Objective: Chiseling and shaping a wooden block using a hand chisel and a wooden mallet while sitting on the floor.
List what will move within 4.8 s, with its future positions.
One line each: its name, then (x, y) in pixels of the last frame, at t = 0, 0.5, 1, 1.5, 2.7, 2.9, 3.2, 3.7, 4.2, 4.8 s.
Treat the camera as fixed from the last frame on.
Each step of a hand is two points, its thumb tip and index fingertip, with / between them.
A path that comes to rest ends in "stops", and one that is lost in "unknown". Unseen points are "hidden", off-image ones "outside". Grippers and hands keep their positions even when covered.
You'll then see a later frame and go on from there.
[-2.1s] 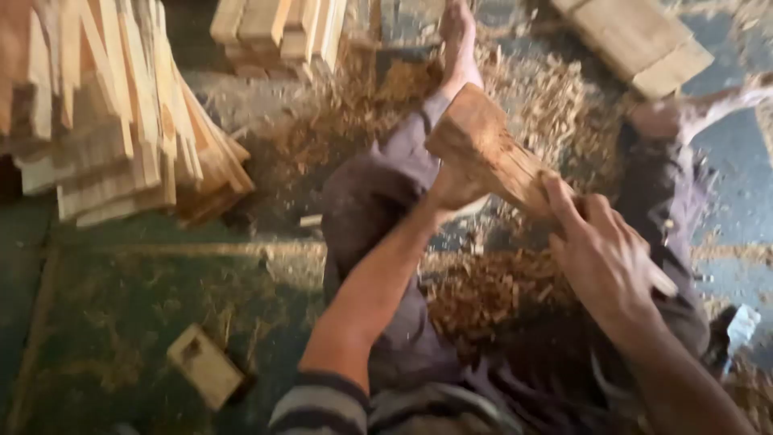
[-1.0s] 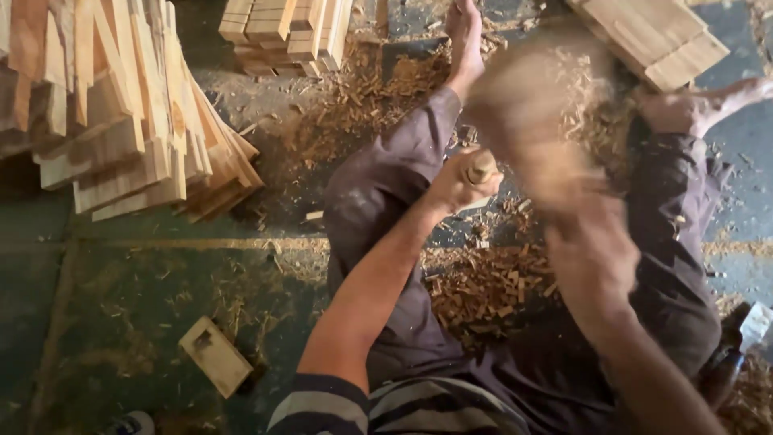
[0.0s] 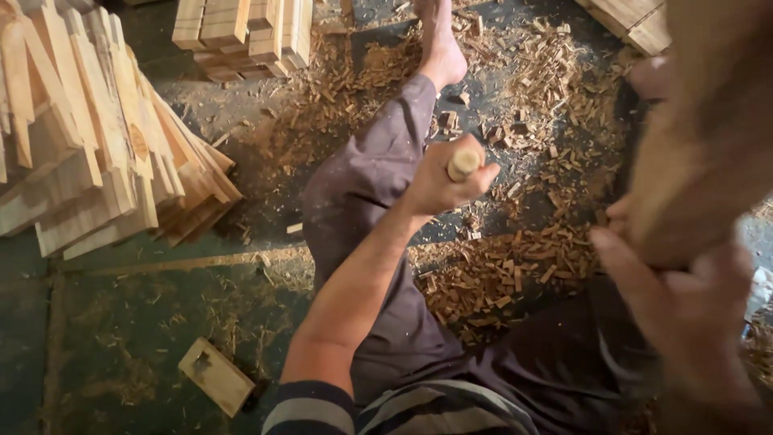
wooden mallet: (688, 157) (544, 145) (534, 173) (567, 222) stops
wooden-handled chisel: (463, 166) (467, 164) (469, 171) (441, 137) hidden hidden (451, 155) (476, 178) (440, 114) (445, 120)
left hand: (494, 175)/(476, 174) (491, 177)/(487, 175) (489, 178)/(482, 183) (484, 142)/(467, 133) (462, 172)/(465, 171) (482, 175)/(478, 159) (473, 142)/(470, 141) (492, 156)/(530, 153) (478, 115)/(464, 115) (484, 122)/(474, 124)
right hand: (602, 235)/(624, 217) (555, 236)/(597, 175) (544, 243)/(576, 185) (569, 246)/(589, 219) (394, 132)/(433, 163) (414, 150)/(445, 171) (491, 204)/(518, 151) (476, 239)/(455, 227) (568, 220)/(573, 206) (553, 211)/(558, 193)

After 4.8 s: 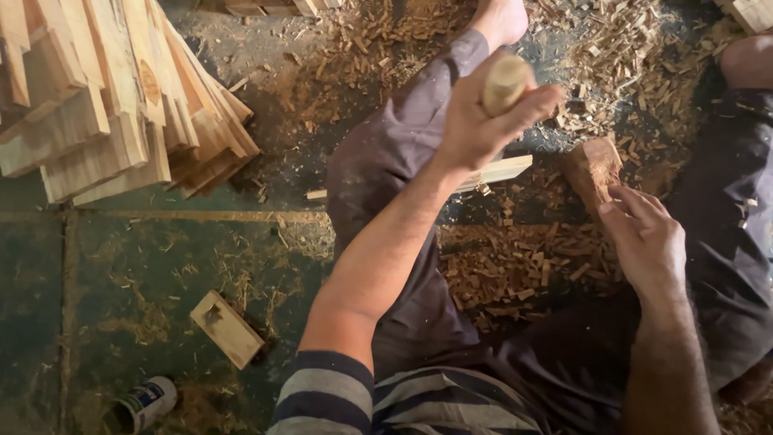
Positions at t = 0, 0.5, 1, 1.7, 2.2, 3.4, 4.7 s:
wooden-handled chisel: (500, 93) (568, 84) (534, 104) (521, 99) (525, 100) (532, 159) (755, 217)
flat notched wooden block: (471, 179) (471, 179) (471, 179) (471, 179) (471, 179) (455, 189) (539, 417)
left hand: (550, 102)/(535, 101) (618, 104)/(602, 81) (576, 110)/(578, 93) (568, 103)/(556, 98) (565, 108)/(555, 106) (333, 197)/(332, 179) (554, 313)/(560, 251)
right hand: (605, 207)/(615, 186) (668, 135)/(668, 101) (537, 67)/(536, 40) (588, 13)/(563, 57) outside/(542, 10) (514, 195)/(515, 187) (708, 261)/(687, 231)

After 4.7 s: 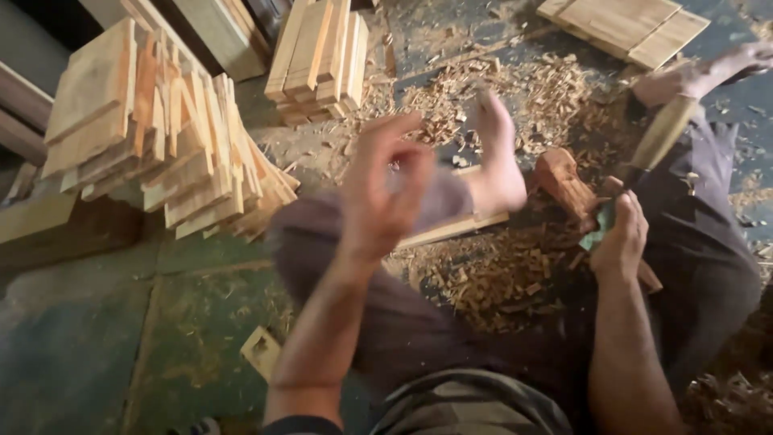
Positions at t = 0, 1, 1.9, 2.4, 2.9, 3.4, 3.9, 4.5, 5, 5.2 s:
wooden mallet: (586, 213) (586, 213) (586, 213) (590, 225) (633, 221) (685, 216) (590, 237) (580, 231) (603, 178) (609, 157)
wooden-handled chisel: (646, 157) (618, 176) (489, 141) (547, 144) (569, 180) (566, 182) (504, 123) (469, 155) (477, 154) (474, 147)
flat notched wooden block: (437, 230) (434, 186) (448, 199) stops
left hand: (423, 156)/(412, 118) (469, 206)/(455, 151) (500, 129)/(505, 140) (563, 147)/(554, 160) (577, 189)/(562, 194) (573, 190)/(564, 193) (522, 130)/(517, 132) (491, 151)/(481, 155) (496, 157)/(488, 163) (494, 144)/(485, 151)
right hand: (626, 197)/(610, 182) (605, 209)/(590, 198) (497, 195)/(507, 172) (584, 255)/(612, 223) unknown

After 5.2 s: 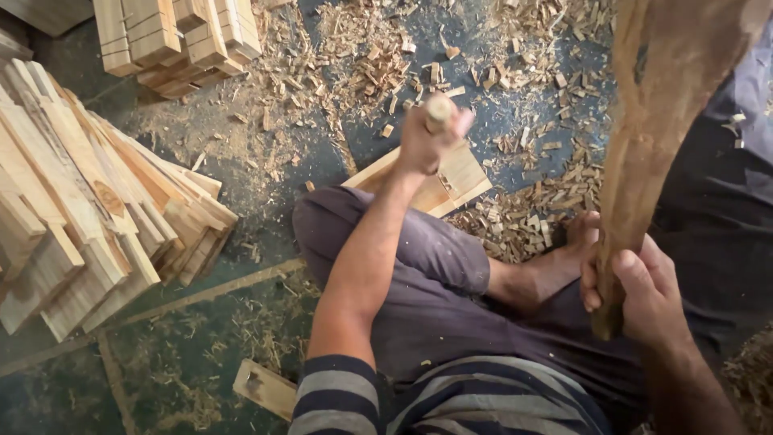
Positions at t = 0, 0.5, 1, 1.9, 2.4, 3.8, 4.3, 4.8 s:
wooden mallet: (646, 139) (720, 225) (705, 205) (505, 146) (554, 203) (580, 100) (529, 118) (533, 133)
wooden-handled chisel: (438, 121) (444, 129) (433, 128) (422, 132) (426, 129) (442, 134) (452, 136) (444, 134)
left hand: (466, 113)/(455, 123) (473, 125)/(460, 133) (459, 125)/(448, 133) (446, 131)/(441, 129) (458, 125)/(444, 134) (471, 128)/(452, 135) (473, 138)/(463, 139) (470, 131)/(457, 134)
right hand: (625, 248)/(595, 235) (689, 247)/(653, 227) (561, 204)/(576, 196) (531, 226)/(551, 212) (563, 265)/(548, 263) (575, 217)/(590, 211) (562, 220)/(586, 200) (553, 232)/(574, 210)

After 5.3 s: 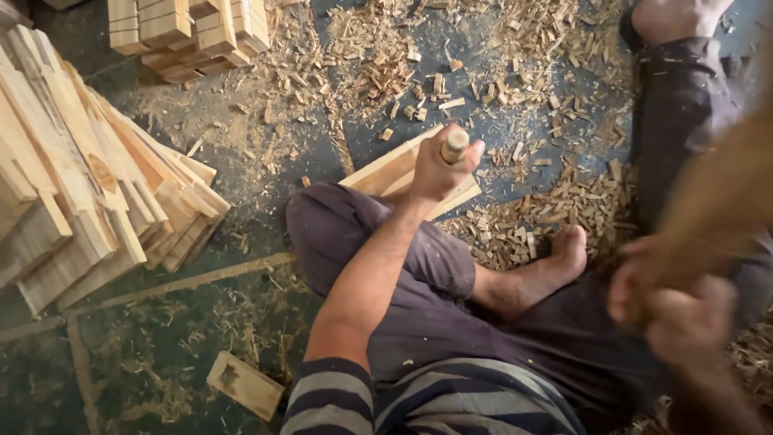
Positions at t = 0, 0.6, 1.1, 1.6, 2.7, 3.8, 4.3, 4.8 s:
wooden mallet: (713, 211) (541, 140) (530, 154) (589, 195) (612, 207) (612, 207) (612, 207) (600, 203)
wooden-handled chisel: (453, 149) (453, 150) (450, 145) (396, 146) hidden (277, 139) (437, 126) (455, 135)
flat notched wooden block: (407, 180) (407, 180) (407, 180) (407, 180) (410, 150) (418, 170) stops
left hand: (481, 146)/(466, 154) (475, 155)/(468, 152) (471, 154)/(465, 152) (429, 117)/(417, 119) (308, 200)/(321, 198) (325, 124)/(300, 92) (470, 114)/(459, 94) (489, 132)/(471, 134)
right hand: (657, 283)/(637, 263) (566, 250)/(589, 233) (543, 250)/(559, 232) (566, 237)/(586, 217) (464, 179)/(487, 144) (548, 179)/(553, 153) (621, 244)/(662, 210) (600, 249)/(637, 239)

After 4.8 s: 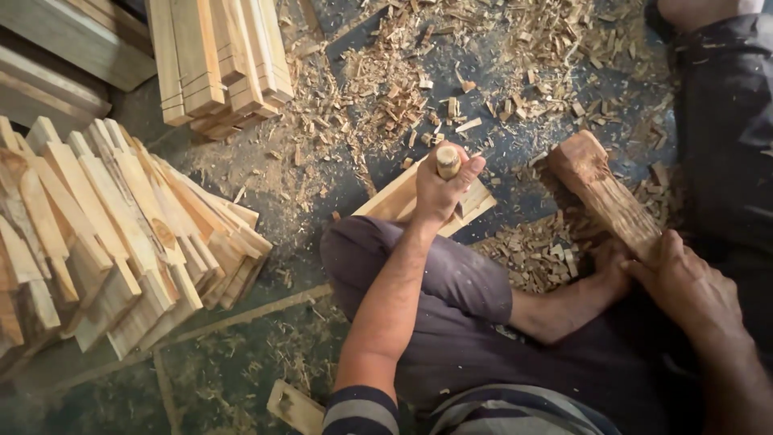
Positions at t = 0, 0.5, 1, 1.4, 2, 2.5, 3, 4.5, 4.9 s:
wooden mallet: (622, 215) (618, 212) (744, 199) (555, 163) (528, 201) (740, 265) (528, 204) (467, 188) (548, 216)
wooden-handled chisel: (449, 169) (449, 171) (462, 185) (454, 196) (434, 189) (447, 193) (411, 188) hidden (383, 146)
left hand: (480, 163)/(465, 166) (479, 165)/(465, 171) (490, 183)/(475, 189) (482, 190)/(471, 194) (459, 185)/(451, 188) (473, 191)/(461, 196) (437, 172)/(429, 174) (438, 169)/(430, 172) (404, 127)/(398, 137)
right hand: (625, 263)/(668, 250) (625, 269)/(657, 223) (659, 295)/(698, 233) (576, 277)/(602, 212) (559, 298)/(585, 225) (673, 342)/(643, 304) (548, 279)/(581, 216) (505, 249)/(516, 182) (556, 267)/(564, 235)

